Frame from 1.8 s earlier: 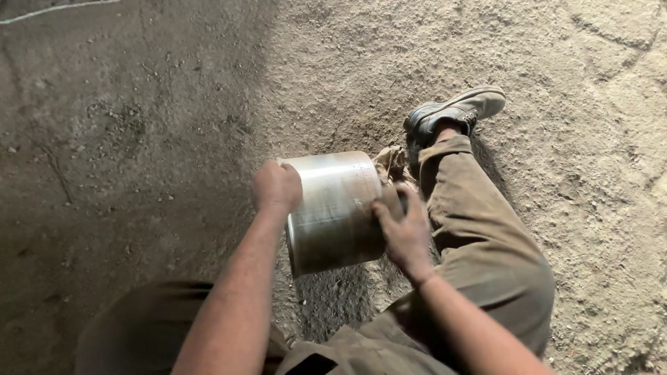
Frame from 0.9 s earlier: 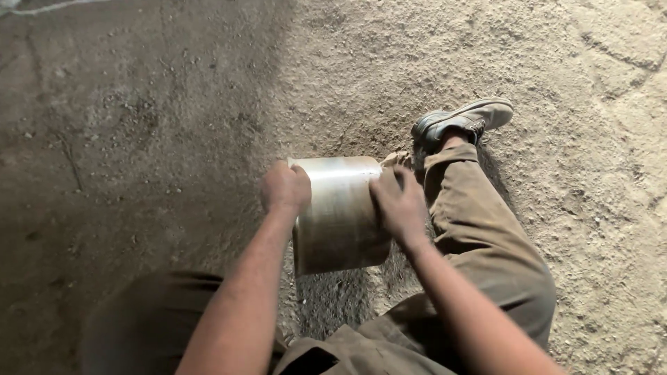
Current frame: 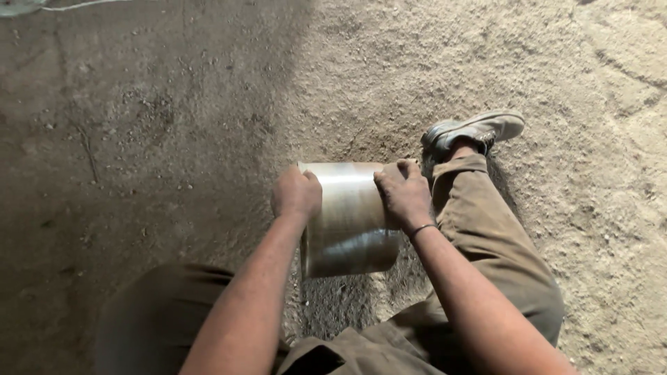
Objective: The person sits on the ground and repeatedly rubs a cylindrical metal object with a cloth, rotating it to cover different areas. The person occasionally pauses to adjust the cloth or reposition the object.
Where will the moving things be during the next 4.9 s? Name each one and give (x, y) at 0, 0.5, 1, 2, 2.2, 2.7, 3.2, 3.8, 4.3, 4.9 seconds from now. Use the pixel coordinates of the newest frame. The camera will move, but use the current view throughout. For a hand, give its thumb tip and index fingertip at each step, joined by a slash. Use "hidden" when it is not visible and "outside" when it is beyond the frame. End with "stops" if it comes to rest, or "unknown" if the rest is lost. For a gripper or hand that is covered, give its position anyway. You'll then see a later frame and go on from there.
small brown piece of abrasive cloth: (393, 173) (392, 173) (388, 172) (389, 177) (394, 214) (395, 215) (399, 218) (400, 197) (399, 201) (399, 175)
left hand: (308, 170)/(300, 175) (310, 170)/(302, 176) (310, 171)/(302, 178) (310, 173)/(303, 181) (309, 177)/(301, 184) (309, 177)/(302, 185) (307, 176)/(301, 185) (308, 178)/(301, 187) (307, 182)/(301, 192) (307, 191)/(301, 200)
right hand: (378, 173)/(400, 160) (376, 175)/(399, 164) (372, 176)/(394, 160) (375, 178)/(396, 165) (379, 217)/(403, 201) (381, 214)/(402, 199) (385, 222)/(403, 207) (385, 200)/(403, 188) (385, 206)/(396, 195) (390, 175)/(402, 171)

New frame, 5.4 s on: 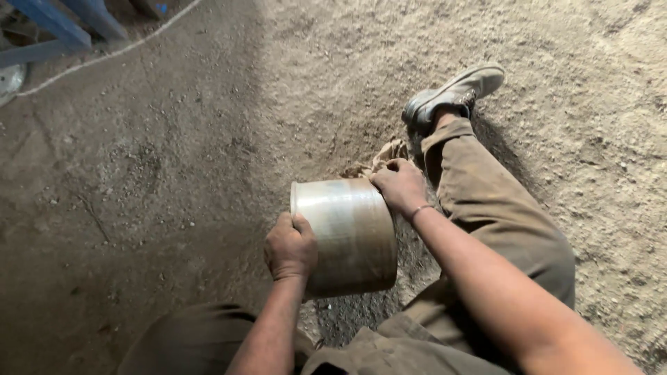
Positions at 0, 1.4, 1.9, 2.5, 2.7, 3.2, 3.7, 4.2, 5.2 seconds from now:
cylindrical metal sleeve: (345, 237) (339, 220) (337, 220) (345, 227) (346, 225) (349, 230) (347, 229) stops
small brown piece of abrasive cloth: (386, 170) (382, 194) (379, 201) (404, 184) (421, 187) (386, 209) (381, 210) (379, 209) (375, 214)
left hand: (299, 214)/(297, 225) (275, 184)/(289, 187) (283, 193)/(278, 189) (297, 190)/(285, 189) (289, 180)/(268, 177) (329, 189)/(315, 182) (321, 185)/(312, 183) (320, 183)/(311, 184) (310, 176)/(294, 182)
right hand: (373, 175)/(387, 167) (382, 192)/(391, 176) (383, 203)/(393, 189) (407, 184)/(417, 171) (420, 189)/(439, 166) (389, 225)/(384, 200) (374, 231)/(377, 206) (369, 217)/(374, 197) (354, 242)/(362, 204)

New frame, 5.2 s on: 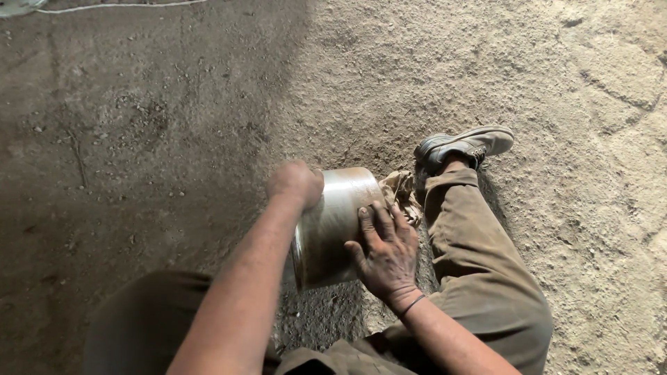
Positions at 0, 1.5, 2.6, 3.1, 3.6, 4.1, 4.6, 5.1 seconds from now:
small brown piece of abrasive cloth: (375, 221) (378, 235) (376, 245) (382, 245) (380, 240) (379, 236) (382, 233) (381, 226)
right hand: (348, 242)/(364, 209) (345, 263)/(370, 213) (340, 280)/(364, 226) (342, 278)/(371, 225) (345, 278)/(372, 229) (347, 270)/(374, 221) (350, 269)/(379, 218) (351, 262)/(380, 215)

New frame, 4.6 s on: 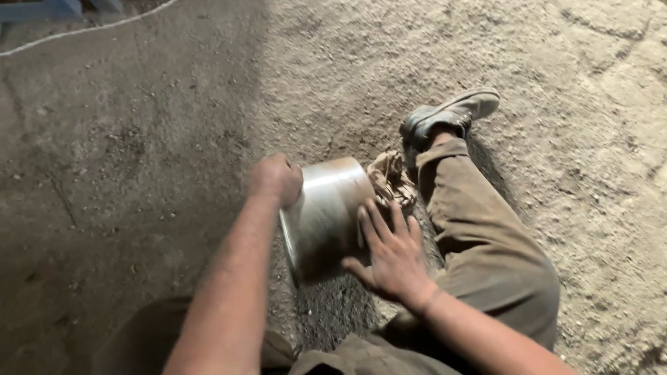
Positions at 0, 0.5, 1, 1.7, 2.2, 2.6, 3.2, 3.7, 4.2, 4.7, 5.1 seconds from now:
cylindrical metal sleeve: (327, 220) (325, 220) (326, 224) (326, 228) (324, 220) (323, 213) (324, 205) stops
small brown piece of abrasive cloth: (371, 223) (370, 216) (368, 217) (355, 199) (360, 226) (353, 179) (364, 212) (359, 198) (354, 188) (347, 181) (339, 170)
left hand: (296, 167)/(284, 168) (295, 167)/(284, 167) (297, 170)/(283, 166) (292, 173)/(278, 178) (313, 165)/(292, 169) (296, 164)/(274, 161) (296, 160)/(285, 173) (290, 151)/(279, 163) (292, 152)/(282, 161) (287, 154)/(278, 164) (285, 156)/(276, 164)
right hand: (344, 264)/(366, 208) (345, 257)/(368, 205) (343, 256)/(364, 202) (330, 227)/(351, 178) (338, 260)/(357, 204) (328, 206)/(350, 160) (341, 244)/(364, 190) (331, 233)/(359, 180) (326, 217)/(355, 167) (320, 211)/(347, 161) (313, 194)/(341, 150)

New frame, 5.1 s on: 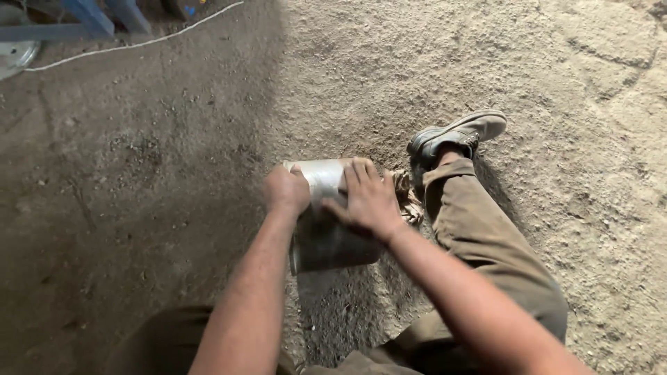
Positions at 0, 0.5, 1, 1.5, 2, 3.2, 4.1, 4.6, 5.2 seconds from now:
small brown piece of abrasive cloth: (350, 181) (355, 191) (362, 198) (368, 225) (373, 234) (375, 221) (376, 200) (371, 196) (370, 221)
left hand: (298, 167)/(289, 174) (300, 166)/(290, 171) (303, 169)/(294, 178) (308, 171)/(301, 182) (305, 174)/(299, 184) (304, 175)/(296, 184) (300, 176)/(296, 187) stops
right hand: (325, 203)/(352, 162) (329, 220)/(357, 175) (337, 229)/(363, 183) (344, 259)/(373, 207) (347, 272)/(377, 215) (351, 254)/(380, 206) (351, 224)/(375, 181) (352, 212)/(371, 178) (347, 258)/(375, 203)

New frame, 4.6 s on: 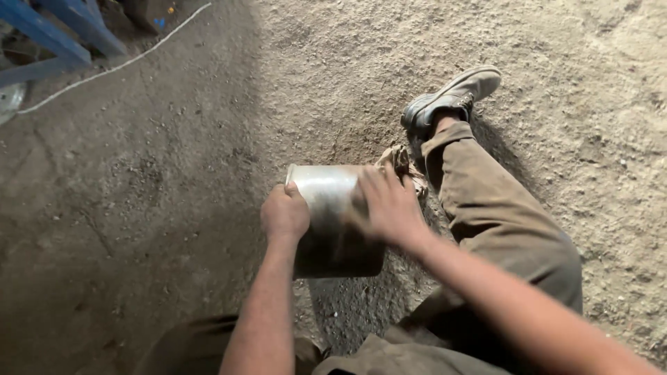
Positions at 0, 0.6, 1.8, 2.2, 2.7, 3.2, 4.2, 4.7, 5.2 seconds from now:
small brown piece of abrasive cloth: (364, 190) (365, 217) (363, 234) (362, 205) (352, 192) (341, 187) (338, 194) (345, 203) (348, 216)
right hand: (346, 209)/(362, 171) (346, 258)/(367, 198) (351, 285)/(365, 221) (338, 244)/(358, 189) (332, 226)/(353, 175) (318, 214)/(340, 170) (321, 221)/(339, 180) (328, 234)/(343, 190) (332, 252)/(346, 198)

